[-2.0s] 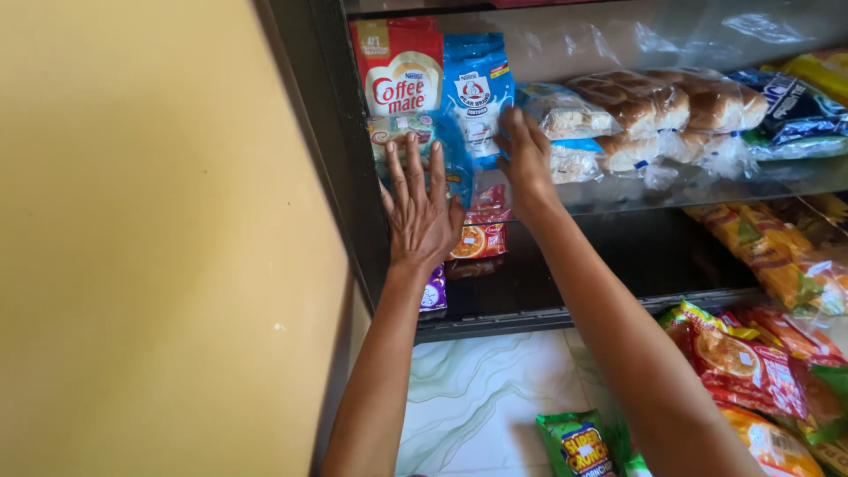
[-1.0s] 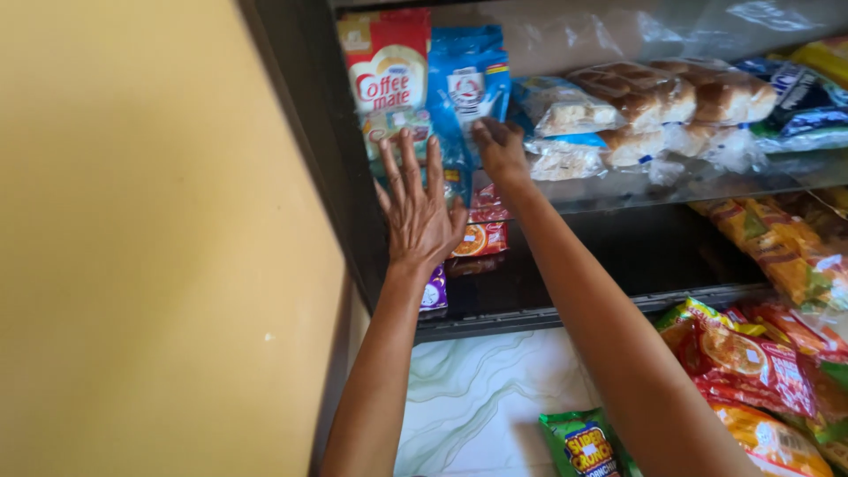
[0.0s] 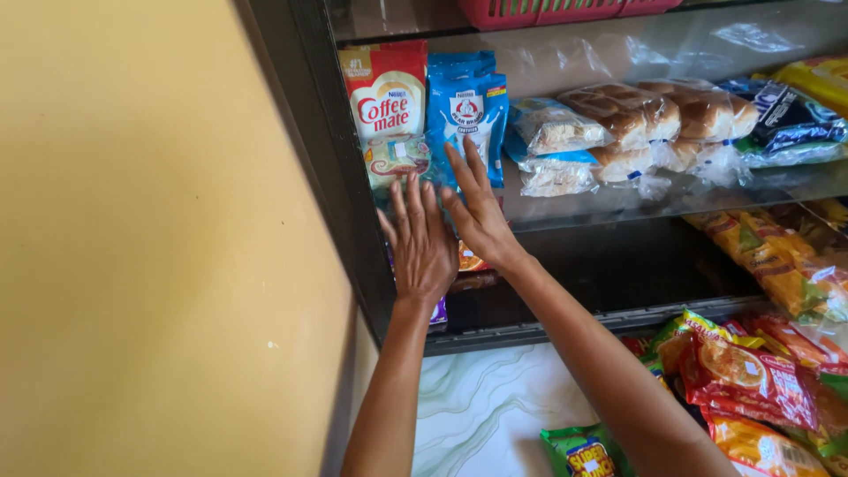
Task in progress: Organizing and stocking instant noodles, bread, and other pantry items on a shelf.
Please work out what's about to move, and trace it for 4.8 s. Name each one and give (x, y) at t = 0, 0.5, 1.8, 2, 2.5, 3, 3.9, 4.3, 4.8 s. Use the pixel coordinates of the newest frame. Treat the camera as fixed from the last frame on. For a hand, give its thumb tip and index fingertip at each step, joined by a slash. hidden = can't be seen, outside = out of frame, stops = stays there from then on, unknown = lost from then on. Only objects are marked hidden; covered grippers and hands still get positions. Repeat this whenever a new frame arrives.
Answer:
left hand: (447, 223)/(425, 185) (459, 262)/(445, 224) (455, 279)/(448, 225) (458, 279)/(445, 227) (449, 195)/(419, 148) (449, 190)/(414, 142) (522, 274)/(494, 222) (609, 331)/(601, 265) (716, 404)/(724, 338)
right hand: (445, 194)/(449, 146) (464, 191)/(481, 138) (447, 227)/(463, 128) (467, 211)/(490, 157) (477, 155)/(453, 172) (495, 169)/(470, 178) (608, 220)/(565, 200) (661, 252)/(620, 224) (779, 364)/(711, 328)

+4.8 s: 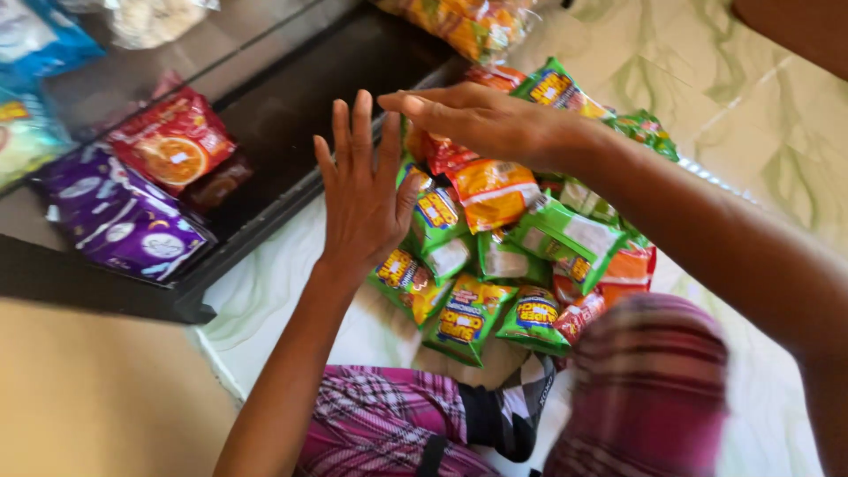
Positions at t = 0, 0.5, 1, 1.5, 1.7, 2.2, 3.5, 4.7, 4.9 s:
dark red instant noodle packet: (448, 150) (448, 150) (448, 150) (448, 150) (448, 150) (472, 145) (318, 262) (281, 246) (277, 247)
left hand: (423, 175)/(395, 110) (476, 360)/(465, 288) (493, 326)/(483, 270) (477, 293)/(490, 250) (432, 216)/(432, 200) (387, 276)/(391, 262) (319, 255)/(333, 240) (256, 243)/(280, 258) (253, 243)/(279, 261)
right hand: (410, 107)/(384, 107) (498, 317)/(475, 278) (505, 312)/(494, 274) (527, 274)/(533, 257) (521, 270)/(526, 251) (495, 131)/(514, 115) (406, 221)/(412, 218) (382, 178)/(370, 191) (381, 177)/(371, 190)

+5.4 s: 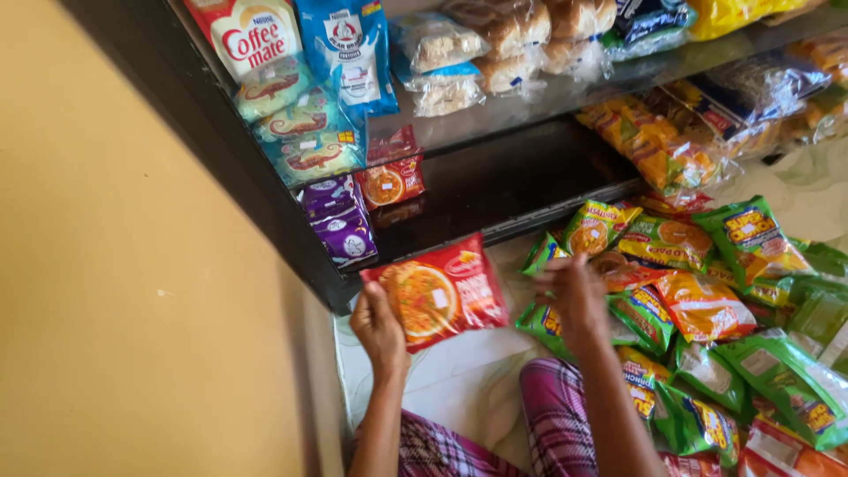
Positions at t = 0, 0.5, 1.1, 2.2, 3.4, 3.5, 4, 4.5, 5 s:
dark red instant noodle packet: (435, 294) (468, 283) (469, 270) (434, 226) (394, 182) (393, 182) (393, 175) (402, 167) (408, 176)
left hand: (368, 282)/(390, 297) (397, 279)/(407, 305) (436, 290)/(446, 295) (385, 228)/(393, 244) (358, 192)/(354, 196) (359, 192)/(357, 192) (371, 192)/(358, 169) (431, 183)/(422, 145) (577, 251)/(573, 212)
right hand: (584, 247)/(566, 264) (512, 267)/(498, 259) (525, 270)/(515, 281) (487, 217)/(480, 213) (426, 174)/(427, 173) (423, 175)/(423, 173) (421, 178)/(421, 176) (471, 174)/(479, 157) (618, 214)/(623, 201)

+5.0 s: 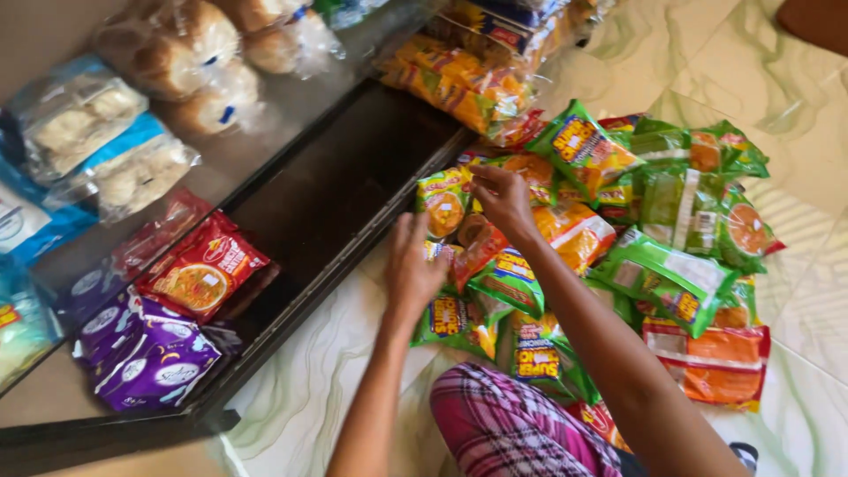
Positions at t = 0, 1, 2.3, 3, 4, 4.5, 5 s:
orange-red instant noodle packet: (480, 249) (486, 273) (412, 304) (439, 343) (422, 337) (423, 351) (402, 346)
left hand: (448, 252)/(423, 212) (458, 312)/(434, 286) (401, 338)/(406, 319) (389, 333)/(392, 323) (365, 345)/(372, 329) (366, 343)/(372, 340) (323, 347)/(342, 348)
right hand: (474, 186)/(472, 168) (519, 261)/(522, 228) (470, 281)/(453, 276) (439, 302)/(432, 289) (464, 292)/(458, 302) (462, 299)/(462, 309) (452, 290)/(450, 296)

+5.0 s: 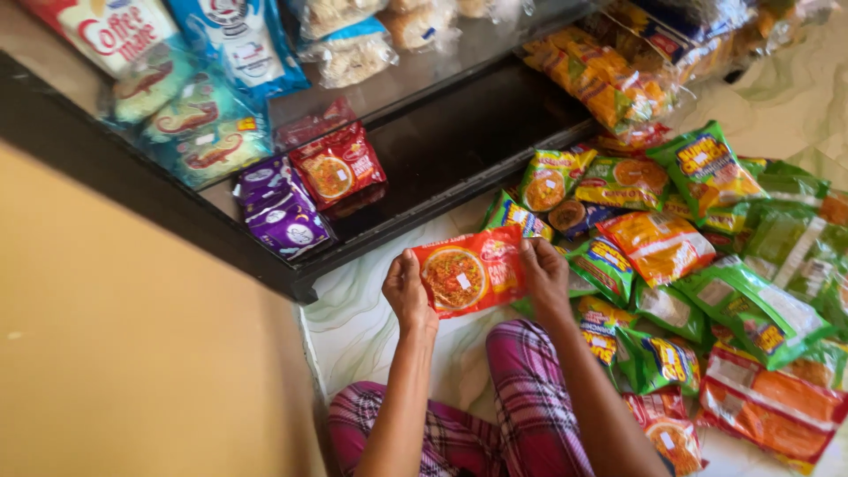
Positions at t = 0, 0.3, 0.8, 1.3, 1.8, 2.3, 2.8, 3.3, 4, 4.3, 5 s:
orange-red instant noodle packet: (469, 272) (469, 258) (412, 230) (371, 202) (364, 193) (356, 186) (350, 178) (342, 175) (357, 176) stops
left hand: (405, 251)/(419, 258) (421, 253)/(428, 249) (365, 235)/(375, 236) (327, 208)/(334, 221) (340, 210)/(330, 214) (327, 198)/(305, 186) (342, 198)/(300, 178) (362, 207)/(321, 176) (420, 239)/(395, 198) (479, 262)/(462, 219) (557, 309)/(550, 264)
right hand: (524, 244)/(520, 249) (512, 235)/(511, 234) (457, 212)/(455, 212) (410, 182)/(409, 183) (402, 178)/(400, 181) (390, 174)/(389, 173) (383, 175)/(382, 165) (389, 176)/(390, 160) (449, 207)/(452, 186) (509, 212)/(514, 191) (608, 266)/(622, 239)

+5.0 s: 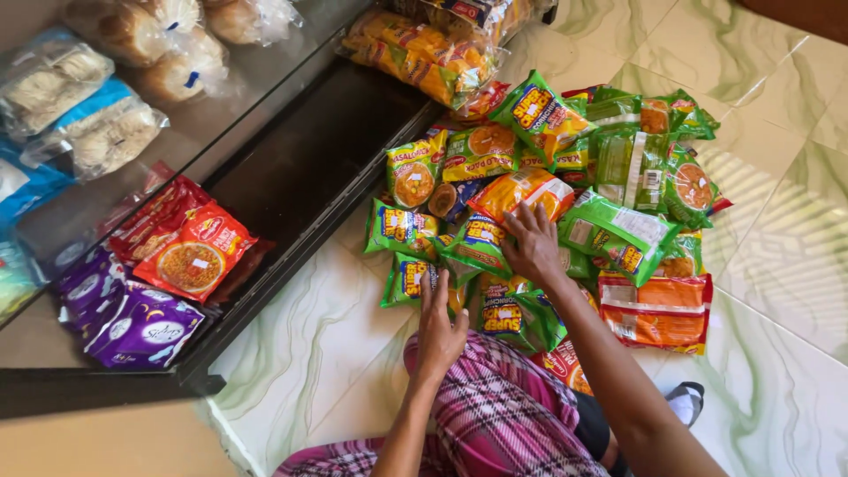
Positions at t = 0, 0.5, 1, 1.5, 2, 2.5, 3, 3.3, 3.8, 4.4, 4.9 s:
orange and yellow Pancit Canton packet: (525, 196) (524, 193) (425, 220) (363, 326) (374, 339) (374, 341) (326, 317) (327, 303) (307, 303) (315, 306) (332, 304)
left hand: (464, 311)/(441, 269) (448, 317)/(426, 279) (407, 298)/(363, 277) (296, 324)/(310, 325) (312, 331)/(325, 336) (299, 333)/(320, 333) (241, 361)/(253, 334) (330, 354)/(316, 326) (317, 351)/(307, 327) (316, 350)/(312, 327) (339, 349)/(325, 327)
right hand: (503, 244)/(506, 212) (526, 227)/(516, 213) (450, 221)/(443, 216) (366, 287)/(368, 290) (359, 295)/(358, 303) (357, 281)/(348, 285) (355, 320)/(350, 307) (363, 310)/(355, 293) (387, 281)/(381, 286) (382, 287)/(377, 280) (381, 291)/(380, 294)

